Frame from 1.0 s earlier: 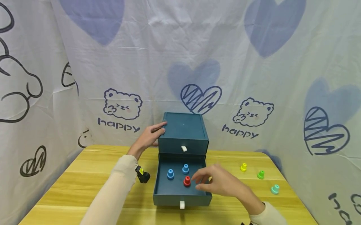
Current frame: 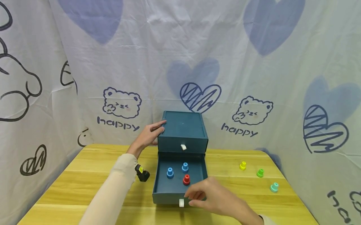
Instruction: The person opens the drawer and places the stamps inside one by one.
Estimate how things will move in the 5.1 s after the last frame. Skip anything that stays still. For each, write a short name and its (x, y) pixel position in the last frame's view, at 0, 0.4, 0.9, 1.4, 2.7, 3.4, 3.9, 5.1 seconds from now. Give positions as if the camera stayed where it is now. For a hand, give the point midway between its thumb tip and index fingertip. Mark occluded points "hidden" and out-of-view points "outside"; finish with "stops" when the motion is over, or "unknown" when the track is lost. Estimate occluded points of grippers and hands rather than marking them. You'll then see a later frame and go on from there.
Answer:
teal middle drawer: (180, 189) (180, 189) (181, 189) (181, 189) (181, 174) (179, 168) (179, 164) (177, 160)
right hand: (184, 197) (180, 205) (178, 204) (177, 202) (178, 184) (177, 174) (177, 168) (178, 160)

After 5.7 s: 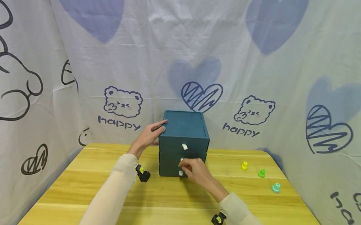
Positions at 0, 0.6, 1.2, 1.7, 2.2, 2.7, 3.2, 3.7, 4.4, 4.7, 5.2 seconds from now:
teal bottom drawer: (177, 172) (177, 172) (177, 171) (177, 171) (176, 172) (177, 172) (177, 175) (178, 178) (180, 185) (180, 188) (180, 191)
right hand: (179, 164) (181, 169) (179, 170) (178, 170) (177, 170) (178, 172) (178, 177) (178, 183) (179, 194) (178, 199) (177, 205)

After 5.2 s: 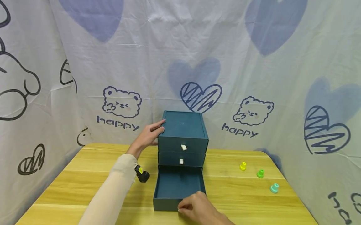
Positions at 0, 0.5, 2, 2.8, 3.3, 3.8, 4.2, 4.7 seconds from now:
right hand: (176, 205) (176, 212) (187, 189) (223, 159) (231, 158) (236, 160) (237, 160) (237, 163)

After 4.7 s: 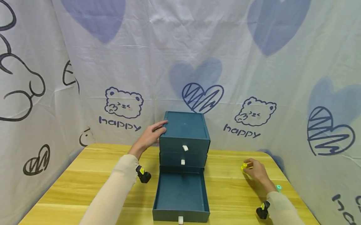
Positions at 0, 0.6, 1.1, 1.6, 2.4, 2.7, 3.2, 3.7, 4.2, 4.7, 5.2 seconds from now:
yellow stamp: (244, 167) (241, 169) (239, 168) (231, 166) (219, 166) (214, 167) (207, 169) (200, 171) (192, 173) (187, 175) (180, 177)
right hand: (239, 164) (237, 165) (235, 164) (227, 162) (216, 162) (211, 163) (204, 165) (197, 167) (190, 168) (184, 170) (178, 172)

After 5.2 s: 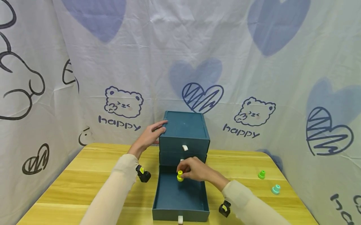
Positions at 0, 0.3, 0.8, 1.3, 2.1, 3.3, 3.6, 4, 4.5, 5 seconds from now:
yellow stamp: (180, 176) (178, 179) (172, 184) (170, 187) stops
right hand: (178, 172) (176, 174) (170, 180) (169, 183) (170, 183) (206, 172) (217, 168) (230, 165) (241, 165) (247, 166)

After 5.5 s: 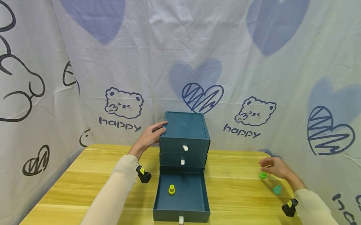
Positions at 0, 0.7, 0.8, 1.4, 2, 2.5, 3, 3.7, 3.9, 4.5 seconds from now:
green stamp: (263, 176) (263, 175) (263, 175) (263, 174) (257, 171) (245, 169) (231, 168) (216, 171) (212, 171) (204, 174)
right hand: (255, 164) (258, 167) (259, 168) (259, 170) (252, 167) (241, 166) (227, 165) (214, 168) (210, 168) (202, 171)

